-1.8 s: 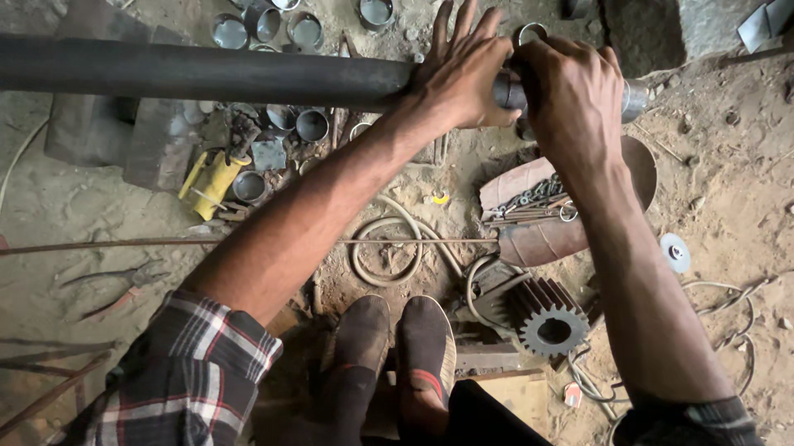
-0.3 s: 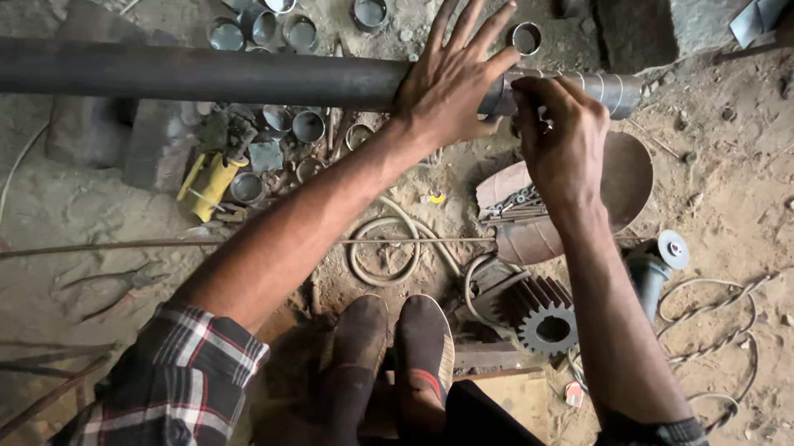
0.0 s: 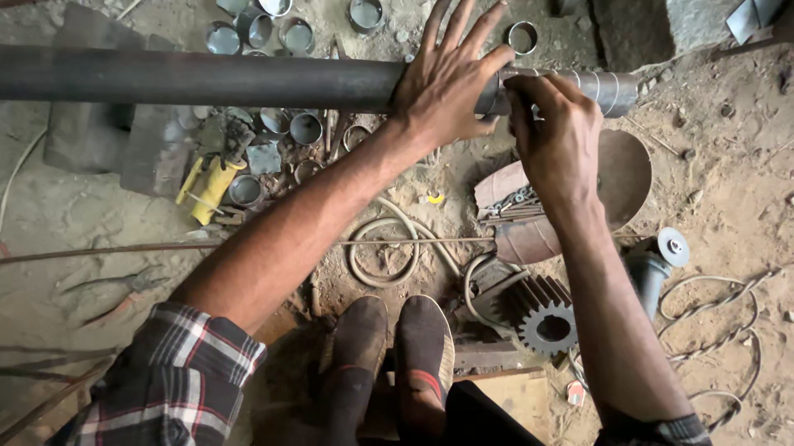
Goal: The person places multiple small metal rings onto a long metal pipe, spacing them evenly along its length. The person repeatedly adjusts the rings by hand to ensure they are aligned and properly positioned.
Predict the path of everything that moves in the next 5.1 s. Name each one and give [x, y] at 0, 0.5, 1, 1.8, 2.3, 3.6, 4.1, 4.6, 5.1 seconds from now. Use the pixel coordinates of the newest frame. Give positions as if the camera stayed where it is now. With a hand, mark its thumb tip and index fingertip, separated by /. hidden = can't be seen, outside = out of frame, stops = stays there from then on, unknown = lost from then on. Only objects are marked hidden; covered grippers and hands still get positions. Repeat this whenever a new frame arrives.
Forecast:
metal sleeve ring: [506, 92] [506, 91] [507, 88] [472, 85] [470, 87] [478, 87] [487, 86] [493, 89] [499, 91]
small piece of chalk: [504, 82] [503, 74] [515, 108] [535, 165] [526, 173] hidden hidden hidden [488, 62]
left hand: [487, 126]/[500, 49] [484, 123]/[500, 48] [484, 122]/[504, 44] [460, 118]/[469, 50] [465, 117]/[477, 55] [471, 122]/[480, 53] [467, 113]/[474, 42] [481, 136]/[481, 53] [482, 135]/[483, 49]
right hand: [515, 91]/[508, 80] [514, 83]/[509, 74] [524, 113]/[518, 107] [541, 170]/[541, 160] [534, 179]/[533, 169] [491, 156]/[494, 150] [487, 146]/[493, 83] [501, 130]/[499, 113] [504, 51]/[507, 58]

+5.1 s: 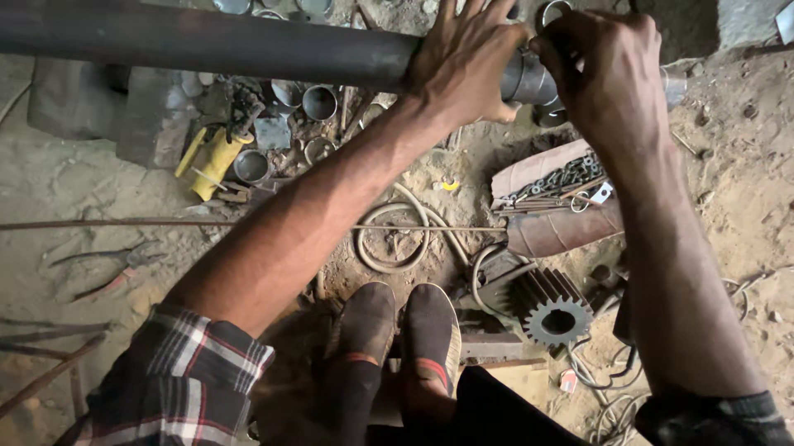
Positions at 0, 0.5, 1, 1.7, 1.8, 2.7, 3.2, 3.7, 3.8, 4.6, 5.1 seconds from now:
long dark metal pipe: [341, 56] [345, 54] [344, 55] [349, 52] [349, 51] [323, 54] [328, 55] [327, 54] [329, 55] [335, 56] [328, 54]
small piece of chalk: [527, 46] hidden hidden hidden hidden [528, 47] hidden hidden hidden [594, 91] [605, 130]
left hand: [504, 123]/[515, 29] [510, 117]/[507, 36] [517, 112]/[512, 27] unknown
right hand: [548, 35]/[549, 43] [540, 34]/[541, 31] [537, 36]/[544, 31] [545, 23]/[564, 8] [542, 39]/[554, 28] [545, 47]/[542, 42] [539, 44]/[533, 38] [531, 35]/[525, 35] [535, 40]/[525, 38] [612, 87]/[603, 87] [625, 130]/[619, 132]

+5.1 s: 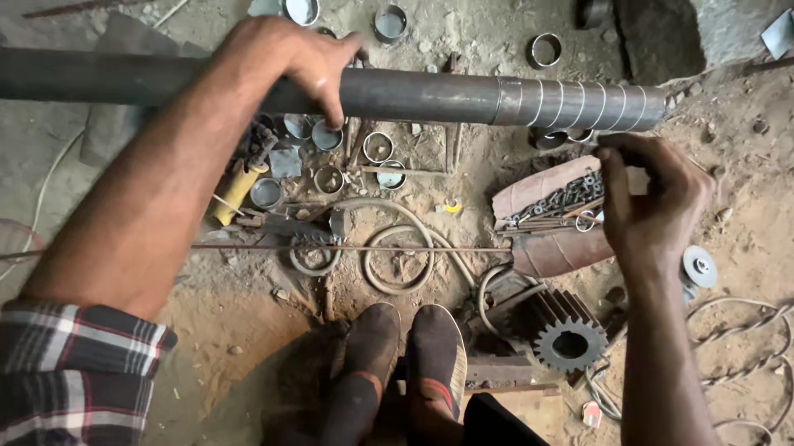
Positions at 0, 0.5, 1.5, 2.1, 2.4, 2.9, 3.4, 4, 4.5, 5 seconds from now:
long dark metal pipe: [337, 92] [333, 89] [333, 90] [330, 89] [329, 89] [330, 87] [319, 86] [322, 87] [321, 89] [337, 89]
small piece of chalk: [595, 146] [551, 154] [555, 86] hidden hidden hidden hidden [583, 113] [553, 93] [524, 73]
left hand: [337, 133]/[356, 40] [335, 113]/[355, 7] [507, 127]/[506, 57] [505, 136]/[505, 50] [505, 135]/[506, 49] [511, 102]/[516, 53] unknown
right hand: [615, 145]/[610, 147] [565, 156]/[561, 149] [568, 86]/[563, 84] [514, 66]/[512, 64] [515, 64]/[513, 62] [520, 103]/[507, 108] [617, 123]/[609, 119] [602, 117]/[593, 112] [566, 104]/[561, 94] [541, 83]/[534, 81]

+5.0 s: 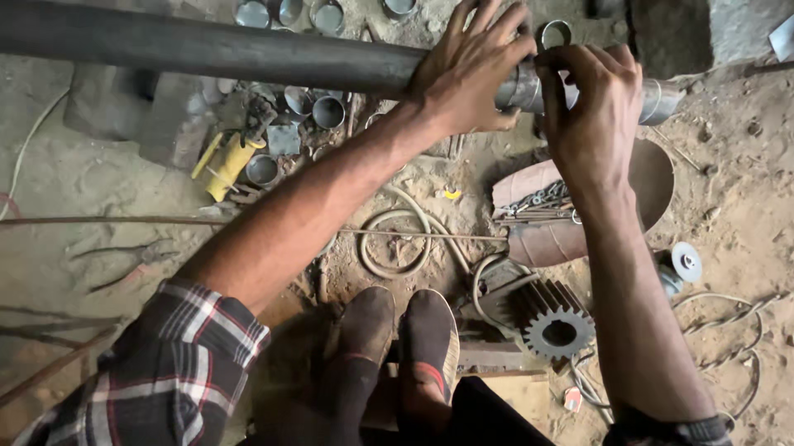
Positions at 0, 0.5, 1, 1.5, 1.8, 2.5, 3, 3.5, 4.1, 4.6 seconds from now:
long dark metal pipe: [340, 64] [340, 63] [344, 62] [347, 62] [346, 63] [339, 62] [338, 61] [319, 61] [320, 60] [333, 62]
small piece of chalk: [536, 59] [550, 58] [565, 57] [580, 56] [560, 59] hidden hidden hidden [580, 139] [584, 105]
left hand: [504, 117]/[520, 44] [505, 118]/[520, 32] [516, 118]/[525, 40] [515, 116]/[524, 44] [512, 119]/[521, 48] [518, 120]/[527, 25] [513, 103]/[525, 48] [408, 120]/[424, 17] [309, 67]/[306, 21] [481, 115]/[494, 15]
right hand: [553, 71]/[546, 68] [544, 62]/[542, 56] [562, 50]/[560, 47] [598, 50]/[590, 58] [578, 58]/[570, 67] [529, 44]/[532, 53] [533, 91]/[521, 93] [598, 160]/[596, 151] [593, 141]/[595, 130] [590, 109]/[591, 102]

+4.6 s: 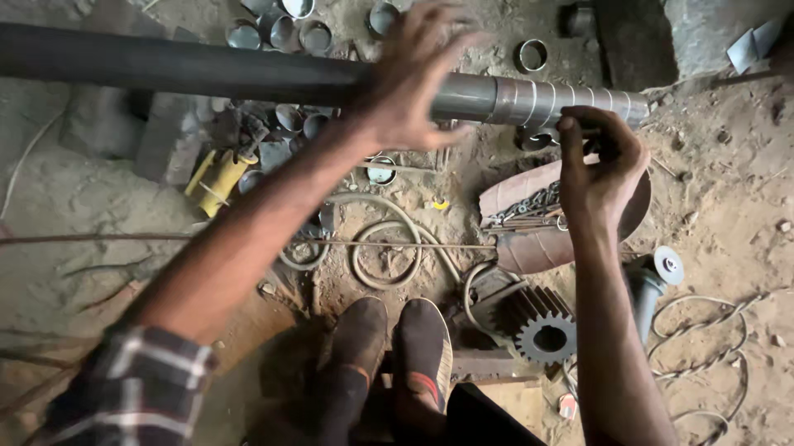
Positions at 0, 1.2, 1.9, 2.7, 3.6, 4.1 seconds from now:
small piece of chalk: [561, 116] [497, 74] [533, 110] [574, 152] [521, 118] [510, 96]
left hand: [465, 128]/[473, 35] [487, 134]/[497, 74] [494, 128]/[501, 76] [381, 119]/[399, 13] [451, 134]/[473, 39] [490, 127]/[501, 63]
right hand: [566, 120]/[567, 114] [511, 75]/[508, 68] [521, 99]/[513, 100] [590, 157]/[588, 154] [531, 119]/[526, 111] [523, 107]/[516, 95]

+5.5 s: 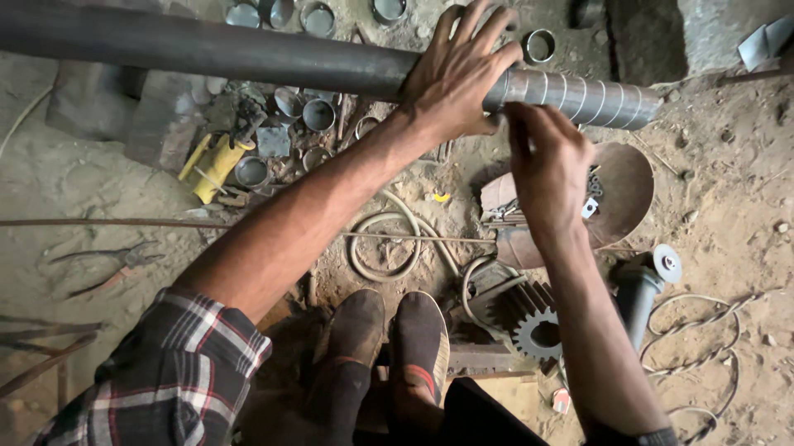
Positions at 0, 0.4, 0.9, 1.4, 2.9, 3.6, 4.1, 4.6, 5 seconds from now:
long dark metal pipe: [330, 66] [328, 67] [325, 67] [327, 68] [345, 75] [344, 73] [341, 73] stops
metal sleeve ring: [515, 89] [508, 93] [473, 89] [472, 90] [462, 91] [465, 90] stops
small piece of chalk: hidden [516, 190] [487, 201] [478, 208] hidden hidden hidden hidden hidden
left hand: [487, 117]/[511, 46] [490, 128]/[508, 55] [455, 121]/[475, 54] [459, 118]/[475, 61] [445, 126]/[465, 57] [451, 124]/[469, 59] [450, 125]/[474, 58] stops
right hand: [512, 117]/[506, 100] [525, 192]/[524, 184] [496, 210]/[499, 197] [484, 217]/[483, 204] [561, 169]/[575, 153] [537, 166]/[550, 153] [512, 170]/[515, 155] [488, 170]/[494, 155] [456, 164]/[467, 153]

